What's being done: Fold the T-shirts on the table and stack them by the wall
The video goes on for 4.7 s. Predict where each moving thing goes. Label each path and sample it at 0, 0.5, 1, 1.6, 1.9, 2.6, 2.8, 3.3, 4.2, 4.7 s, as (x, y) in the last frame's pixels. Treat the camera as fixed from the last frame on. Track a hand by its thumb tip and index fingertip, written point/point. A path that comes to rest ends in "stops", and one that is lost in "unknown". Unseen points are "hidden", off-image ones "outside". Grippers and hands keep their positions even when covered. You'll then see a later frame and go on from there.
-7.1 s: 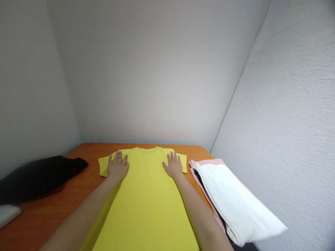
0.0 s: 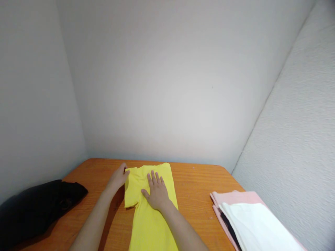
yellow T-shirt: (152, 215) (152, 214) (152, 215) (154, 214) (152, 215) (150, 219) (151, 219) (152, 220) (151, 220) (152, 230)
left hand: (128, 171)/(127, 171) (129, 175)/(126, 176) (132, 173)/(129, 174) (141, 167)/(137, 171) (126, 176)/(124, 177) (132, 173)/(127, 176) (140, 168)/(135, 170) (150, 177)/(149, 177) (142, 179)/(147, 177) (144, 181)/(149, 175)
right hand: (142, 190)/(149, 174) (142, 189)/(150, 173) (138, 195)/(144, 176) (139, 194)/(145, 175) (144, 187)/(143, 181) (133, 202)/(141, 179) (133, 203)/(142, 179) (137, 208)/(143, 194) (140, 203)/(134, 192) (141, 225)/(142, 206)

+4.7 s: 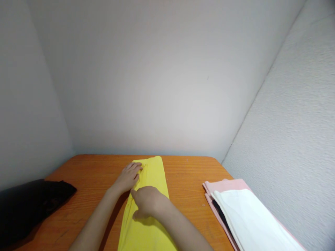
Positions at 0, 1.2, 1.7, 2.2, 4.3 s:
yellow T-shirt: (147, 222) outside outside outside outside
left hand: (137, 176)/(143, 170) (133, 188)/(138, 179) (134, 195)/(138, 183) (133, 194)/(139, 182) outside
right hand: (135, 219)/(136, 201) (138, 216)/(141, 196) outside outside outside

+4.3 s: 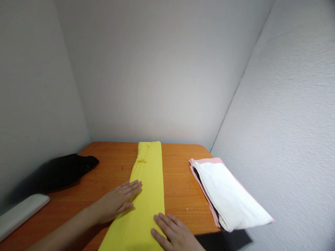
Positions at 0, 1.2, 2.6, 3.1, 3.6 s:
yellow T-shirt: (147, 199) (144, 217) (187, 193) (223, 180) (223, 181)
left hand: (132, 207)/(142, 189) (110, 219)/(117, 215) unknown
right hand: (159, 246)/(153, 232) (177, 212)/(169, 215) (259, 197)/(270, 180) (235, 161)/(237, 163) (244, 194)/(252, 200)

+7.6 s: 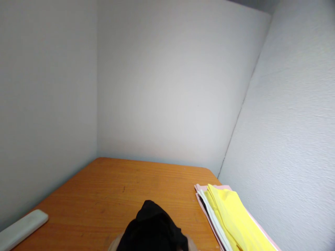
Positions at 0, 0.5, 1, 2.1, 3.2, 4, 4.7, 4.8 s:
black printed T-shirt: hidden hidden (149, 226) (143, 211) (144, 206) (143, 209) (139, 216) (139, 216)

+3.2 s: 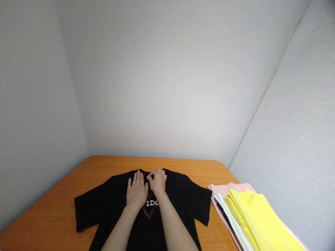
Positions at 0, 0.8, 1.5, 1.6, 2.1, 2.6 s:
left hand: (146, 184)/(142, 174) (147, 181)/(145, 174) (147, 186)/(147, 177) (148, 185)/(148, 176) (144, 202)/(146, 190) (129, 230)/(127, 208)
right hand: (151, 175)/(150, 177) (169, 167)/(172, 164) (150, 178)/(154, 168) (150, 177)/(154, 168) (148, 207)/(157, 189) (165, 248)/(171, 213)

